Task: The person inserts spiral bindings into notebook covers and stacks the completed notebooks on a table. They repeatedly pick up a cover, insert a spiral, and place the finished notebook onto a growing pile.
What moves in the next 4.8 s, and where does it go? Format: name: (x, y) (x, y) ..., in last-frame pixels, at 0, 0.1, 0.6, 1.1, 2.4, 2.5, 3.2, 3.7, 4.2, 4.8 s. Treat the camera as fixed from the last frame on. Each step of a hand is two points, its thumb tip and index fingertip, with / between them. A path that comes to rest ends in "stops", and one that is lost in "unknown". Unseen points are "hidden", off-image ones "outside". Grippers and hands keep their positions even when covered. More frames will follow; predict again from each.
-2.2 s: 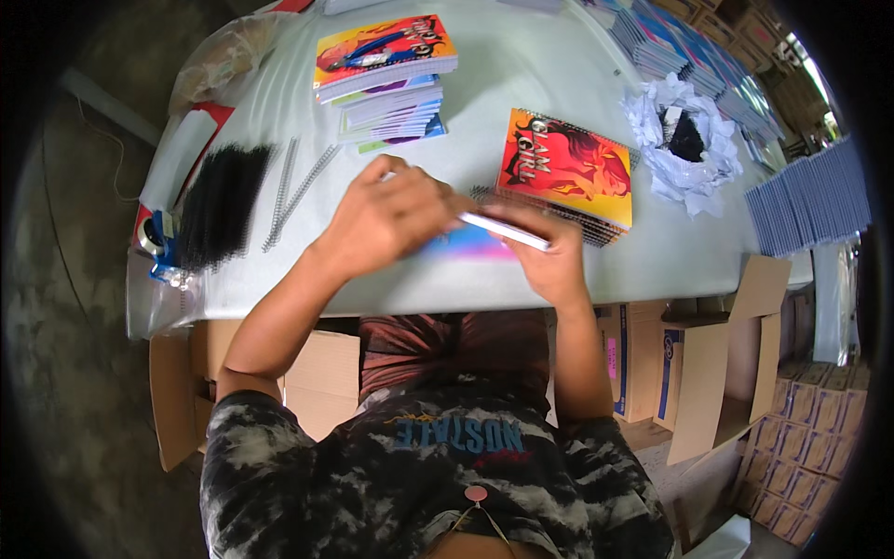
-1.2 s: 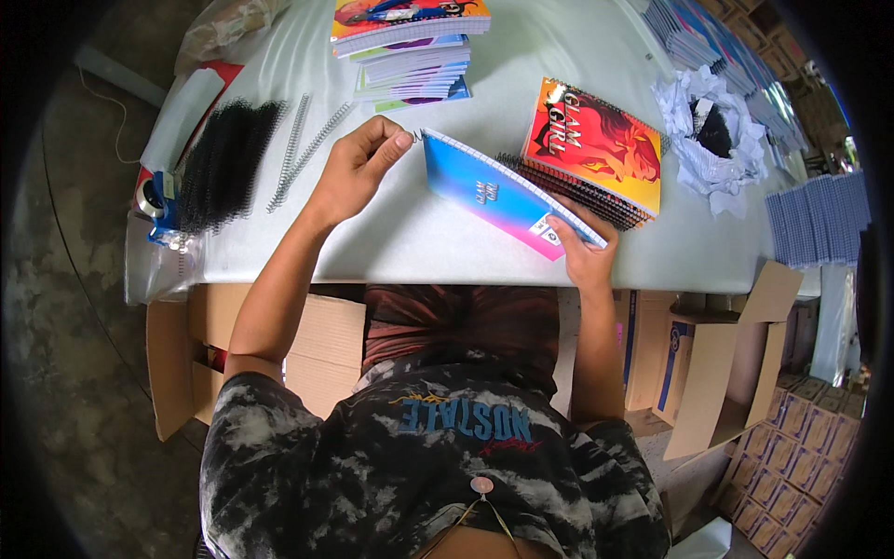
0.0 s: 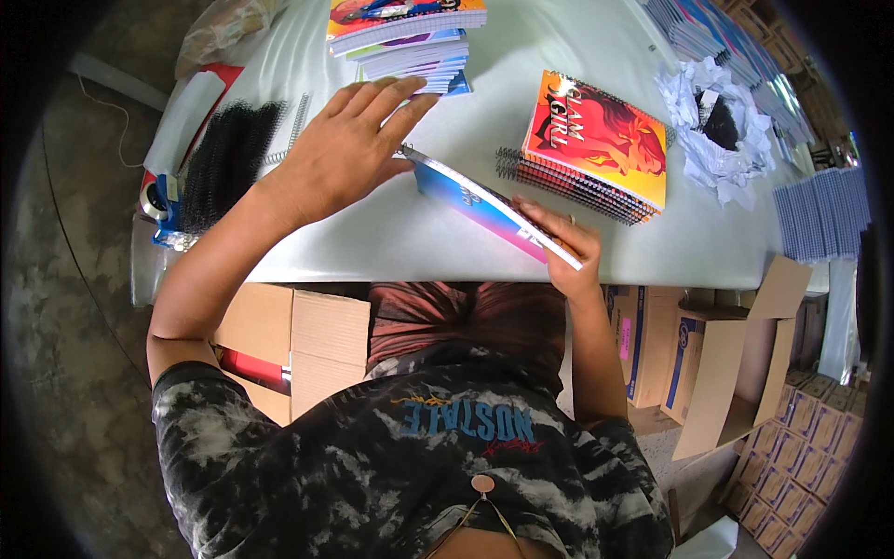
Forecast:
Glam Girl notebook: (489, 210) (487, 212) (451, 230) (439, 238) (452, 247) (445, 216) (453, 307) (449, 275) (615, 102) (600, 138)
black spiral coil: (342, 148) (346, 149) (337, 161) (337, 182) (389, 186) (416, 182) (500, 238) (501, 241) (596, 148) (578, 175)
left hand: (399, 154)/(404, 133) (388, 173)/(402, 136) (417, 229)/(351, 138) (390, 237)/(324, 161) (455, 267)/(439, 177) (455, 340)/(482, 275) (428, 230)/(438, 219) (445, 225)/(449, 218) (536, 100)/(523, 85) (506, 90)/(497, 73)
right hand: (535, 231)/(526, 206) (529, 236)/(521, 209) (483, 258)/(483, 230) (472, 265)/(469, 235) (452, 252)/(447, 224) (463, 241)/(464, 209) (462, 246)/(463, 215) (458, 242)/(479, 228) (672, 169)/(700, 167) (646, 193)/(670, 186)

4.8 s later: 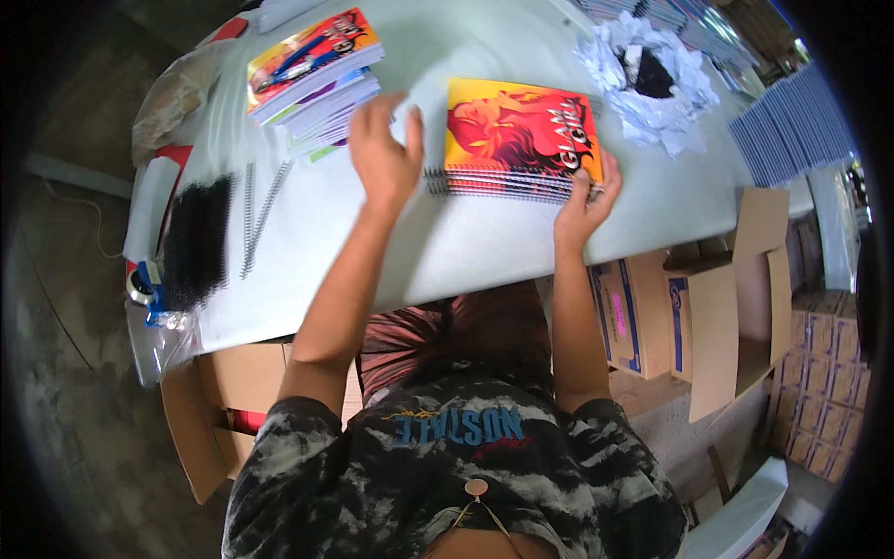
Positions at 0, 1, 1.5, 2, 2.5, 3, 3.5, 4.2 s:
Glam Girl notebook: (311, 56) (329, 6) (396, 250) (423, 227) (414, 227) (414, 226) (412, 234) (381, 272)
black spiral coil: (263, 217) (263, 217) (263, 217) (240, 213) (281, 236) (293, 210) (300, 214) (280, 238)
left hand: (414, 113)/(402, 100) (278, 5)/outside (275, 221)/(273, 206) (230, 192)/(244, 183) (298, 188)/(311, 221) (315, 200)/(315, 176) (313, 224)/(311, 195) (347, 281)/(272, 220)
right hand: (581, 169)/(607, 154) (580, 176)/(620, 163) (454, 255)/(440, 236) (472, 233)/(467, 208) (467, 230)/(457, 210) (464, 231)/(458, 210) (460, 243)/(450, 222) (421, 287)/(411, 260)

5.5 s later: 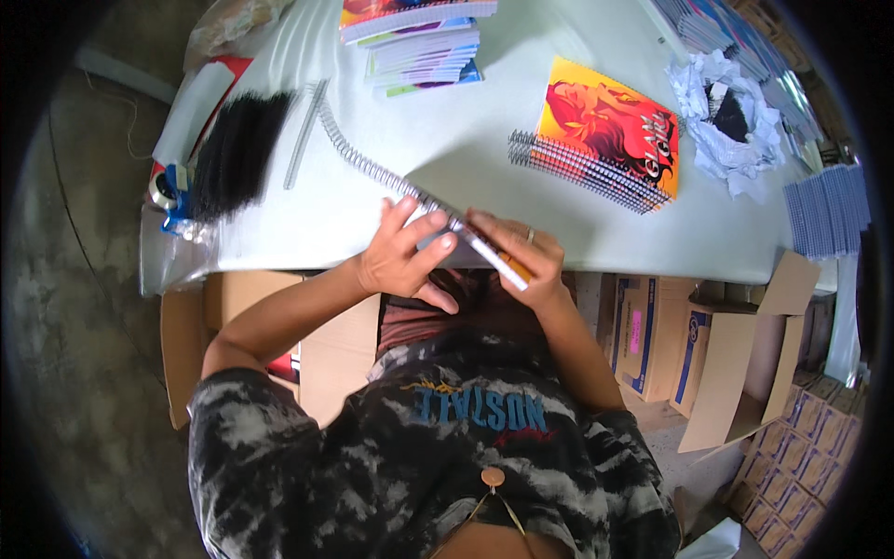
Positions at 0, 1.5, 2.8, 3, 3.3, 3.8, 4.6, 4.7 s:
Glam Girl notebook: (468, 235) (430, 258) (614, 120) stops
Glam Girl notebook: (416, 8) (416, 8) (416, 8) (416, 8) (416, 8) outside (501, 187) (502, 187)
black spiral coil: (377, 172) (453, 205) (630, 83) stops
black spiral coil: (304, 134) (304, 134) (304, 134) (304, 134) (304, 134) (304, 134) (324, 154) (335, 152)
left hand: (452, 310)/(447, 240) (380, 248)/(399, 195) (544, 104)/(538, 94) (538, 101)/(527, 107) (426, 16)/outside outside (341, 113)/(350, 103) (348, 116)/(361, 105)
right hand: (482, 243)/(476, 213) (416, 307)/(416, 175) (667, 169)/(681, 161) (660, 171)/(673, 162) (669, 180)/(688, 171) (665, 178)/(702, 172) (551, 207)/(552, 184) (551, 207)/(552, 183)

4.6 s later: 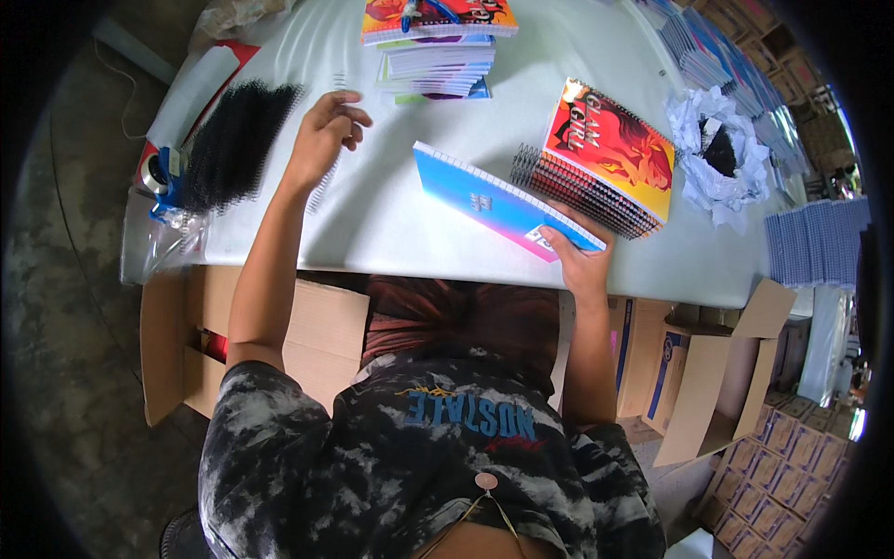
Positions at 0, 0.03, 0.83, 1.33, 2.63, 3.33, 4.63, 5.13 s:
Glam Girl notebook: (503, 205) (503, 205) (502, 203) (494, 210) (460, 245) (473, 256) (465, 259) (456, 267)
black spiral coil: (330, 154) (343, 154) (381, 139) (404, 150) (347, 172) (407, 182) (490, 199) (516, 223)
left hand: (351, 115)/(360, 106) (360, 118)/(372, 110) (409, 150)/(419, 126) (405, 159)/(417, 133) (408, 241)/(339, 143) (447, 288)/(443, 183) (426, 309)/(434, 228) (450, 198)/(457, 195)
right hand: (547, 228)/(551, 206) (547, 227)/(550, 205) (542, 223)/(541, 200) (534, 233)/(529, 207) (480, 266)/(482, 239) (479, 266)/(485, 236) (426, 342)/(425, 221) (472, 208)/(472, 200)

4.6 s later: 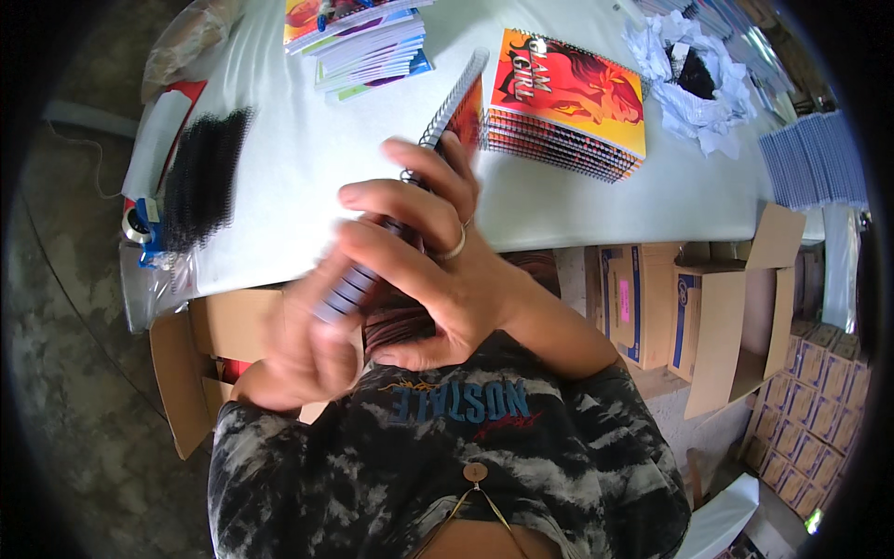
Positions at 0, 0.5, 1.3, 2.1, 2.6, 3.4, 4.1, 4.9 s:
Glam Girl notebook: (398, 245) (417, 250) (581, 65) (569, 82) stops
Glam Girl notebook: (346, 14) (346, 14) (346, 14) (346, 14) outside (442, 194) (470, 176) (465, 169)
black spiral coil: (409, 175) (466, 191) (565, 118) (550, 120) stops
bundle of black spiral coils: (205, 177) (205, 177) (205, 177) (205, 177) (205, 177) (181, 189) (195, 185) (209, 181)
left hand: (364, 305)/(357, 220) (391, 182)/(401, 177) (508, 60)/(476, 41) (397, 10)/outside outside (234, 154)/(214, 149) (244, 141)/(233, 146) (189, 141)/(187, 144)
right hand: (373, 339)/(335, 218) (417, 186)/(418, 179) (647, 134)/(665, 131) (645, 153)/(675, 150) (598, 118)/(638, 94) (516, 192)/(525, 176) (522, 192)/(520, 164) (519, 177)/(516, 149)

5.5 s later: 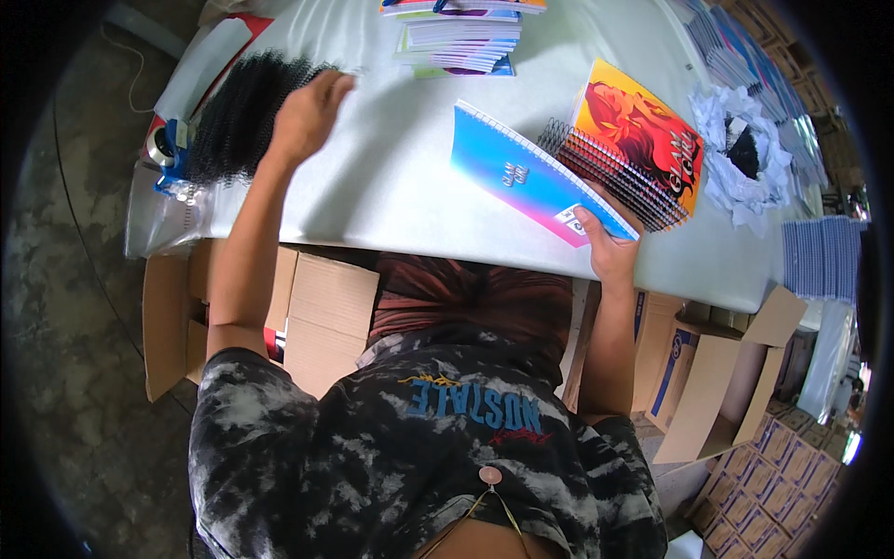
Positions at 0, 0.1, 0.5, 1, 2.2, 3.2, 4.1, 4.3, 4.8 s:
Glam Girl notebook: (531, 177) (532, 176) (529, 178) (528, 183) (510, 202) (514, 204) (513, 207) (501, 216) (489, 244)
black spiral coil: (319, 123) (365, 131) (381, 139) (386, 115) (408, 130) (369, 165) (399, 135) (377, 130) (383, 163)
left hand: (354, 86)/(349, 88) (400, 103)/(397, 117) (434, 102)/(429, 143) (437, 120)/(450, 110) (429, 146)/(437, 120) (407, 147)/(414, 126) (429, 151)/(437, 120) (449, 200)/(439, 107) (419, 238)/(358, 144)
right hand: (577, 208)/(584, 181) (577, 207)/(584, 180) (576, 209)/(574, 183) (571, 211)/(571, 185) (555, 228)/(552, 202) (564, 227)/(564, 203) (554, 236)/(558, 210) (544, 242)/(546, 217) (508, 261)/(511, 238)

